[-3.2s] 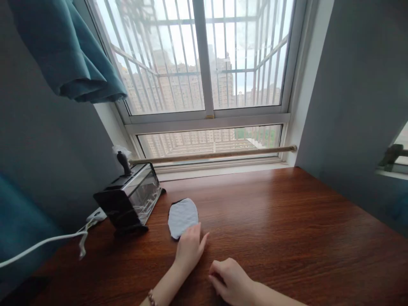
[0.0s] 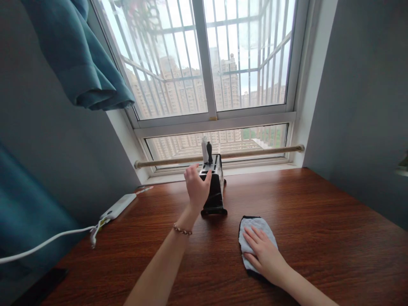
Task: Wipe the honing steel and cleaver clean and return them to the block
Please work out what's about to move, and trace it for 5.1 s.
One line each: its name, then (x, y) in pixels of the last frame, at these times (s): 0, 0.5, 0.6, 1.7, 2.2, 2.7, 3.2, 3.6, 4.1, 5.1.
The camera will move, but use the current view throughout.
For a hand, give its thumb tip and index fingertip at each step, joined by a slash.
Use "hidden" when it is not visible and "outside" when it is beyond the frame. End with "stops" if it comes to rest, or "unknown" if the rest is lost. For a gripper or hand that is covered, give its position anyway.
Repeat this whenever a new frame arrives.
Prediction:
grey and black cleaning cloth: (256, 241) (256, 241) (256, 241) (258, 222) (256, 203) (253, 182) (276, 177) (287, 176) (301, 175) hidden
black-handled honing steel: (210, 156) (209, 152) (210, 152) (209, 174) (226, 180) (245, 192) (250, 192) (247, 194) (235, 181) (228, 166)
left hand: (211, 170)/(199, 165) (216, 153)/(208, 156) (214, 152)/(208, 154) (184, 159)/(183, 170) (207, 181)/(208, 185) (231, 204)/(233, 204) (237, 206)/(237, 213) (230, 206)/(227, 216) (219, 198)/(217, 191) (215, 186)/(214, 189)
right hand: (246, 254)/(242, 234) (247, 255)/(243, 234) (247, 255)/(242, 234) (269, 211)/(260, 207) unknown

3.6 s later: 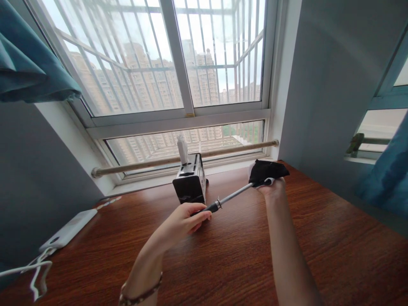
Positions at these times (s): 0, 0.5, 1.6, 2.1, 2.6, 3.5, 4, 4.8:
grey and black cleaning cloth: (267, 173) (279, 169) hidden (215, 184) (249, 174) (275, 174) (280, 174) (282, 166)
black-handled honing steel: (229, 196) (215, 184) (207, 168) (218, 181) (229, 194) (239, 200) (235, 200) (225, 185)
left hand: (212, 213)/(209, 224) (198, 206)/(196, 198) (193, 192)/(193, 195) (209, 197)/(210, 211) (216, 213)/(212, 225) (215, 221)/(214, 223) (214, 210)/(214, 223) (202, 204)/(207, 211)
right hand: (271, 166)/(273, 169) (291, 172)/(286, 164) unknown

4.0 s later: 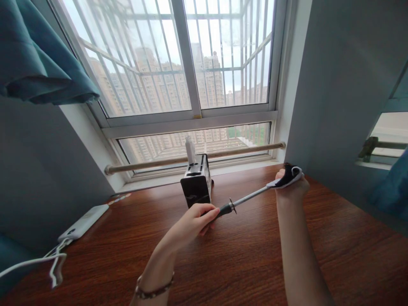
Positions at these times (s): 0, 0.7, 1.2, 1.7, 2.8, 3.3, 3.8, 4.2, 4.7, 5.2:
grey and black cleaning cloth: (287, 176) (289, 169) (220, 185) (212, 194) (218, 193) (226, 188) (247, 178) (261, 171) stops
black-handled honing steel: (242, 200) (233, 185) (208, 168) (216, 174) (222, 173) (224, 177) (224, 189) (220, 188) (217, 185) (221, 188)
left hand: (222, 209)/(221, 222) (210, 202)/(214, 209) (201, 193)/(206, 192) (207, 194)/(208, 205) (208, 202)/(210, 204) (208, 205)/(212, 196) (201, 212)/(202, 206) (195, 210)/(193, 206) (192, 200)/(186, 194) (193, 196)/(190, 213)
right hand: (297, 171)/(298, 175) (304, 173)/(303, 167) (231, 174)/(231, 173) (215, 181)/(214, 189) (217, 182)/(216, 184) (227, 177)/(227, 177) unknown

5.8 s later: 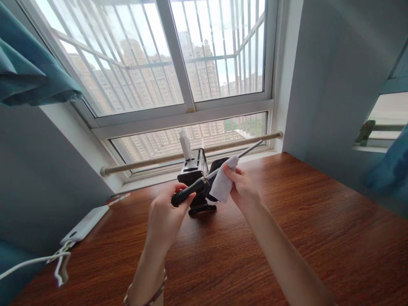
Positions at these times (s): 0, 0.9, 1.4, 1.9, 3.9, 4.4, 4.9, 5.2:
grey and black cleaning cloth: (221, 179) (213, 189) (220, 186) (247, 166) (243, 176) (243, 175) (246, 173) (248, 172)
black-handled honing steel: (215, 173) (213, 173) (214, 175) (215, 184) hidden (157, 123) (163, 133) (172, 124)
left hand: (194, 194)/(187, 189) (193, 191)/(195, 211) (204, 204)/(195, 222) (188, 198)/(179, 234) unknown
right hand: (224, 166)/(225, 168) (212, 178)/(211, 179) (219, 174)/(218, 175) (255, 152)/(249, 153) (239, 162)/(240, 166) (240, 161)/(242, 165) unknown

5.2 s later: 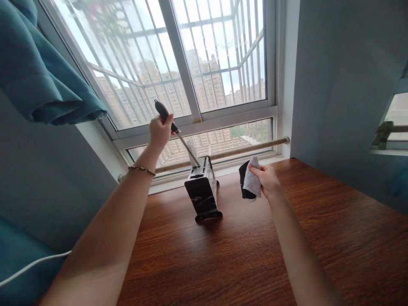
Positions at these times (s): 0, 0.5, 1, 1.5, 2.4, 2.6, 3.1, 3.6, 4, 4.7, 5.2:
grey and black cleaning cloth: (250, 178) (250, 179) (249, 179) (226, 261) (225, 260) (225, 259) (226, 259) (230, 255) (228, 248) (218, 241) (219, 241)
black-handled honing steel: (179, 135) (197, 150) (196, 159) stops
left hand: (173, 115)/(173, 123) (200, 147)/(194, 149) (202, 157)/(195, 162) (232, 260)/(235, 247) (229, 266)/(233, 259) (228, 265)/(233, 259) (231, 265)/(236, 259) (234, 278)/(242, 270) (216, 259)/(223, 246) (181, 207)/(183, 201) (192, 153)/(194, 151)

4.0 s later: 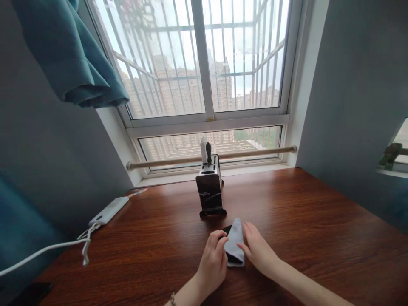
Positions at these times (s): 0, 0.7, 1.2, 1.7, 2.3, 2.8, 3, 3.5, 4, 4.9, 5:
grey and black cleaning cloth: (234, 243) (224, 236) (225, 236) (225, 235) (226, 238) (269, 222) (283, 231) (285, 214) (279, 219) (256, 226) (240, 241)
cleaver with white-wrapped handle: (203, 151) (203, 151) (203, 150) (204, 146) (164, 84) (223, 193) (235, 208) (251, 225) (249, 245) (241, 243) (241, 242)
left hand: (223, 252)/(231, 241) (195, 198)/(197, 192) (207, 149)/(207, 147) (205, 140)/(207, 140) (140, 63)/(138, 49) (181, 186)/(180, 174) (199, 204)/(199, 189) (227, 249)/(225, 228) (233, 257)/(246, 286) (234, 278)/(229, 273) (235, 279)/(230, 273)
right hand: (242, 242)/(243, 225) (228, 236)/(222, 227) (230, 236)/(224, 227) (230, 235)/(224, 226) (230, 234)/(225, 234) (268, 218)/(264, 209) (282, 227)/(278, 214) (285, 207)/(285, 212) (278, 211)/(276, 221) (268, 238)/(262, 222) (251, 254)/(241, 237)

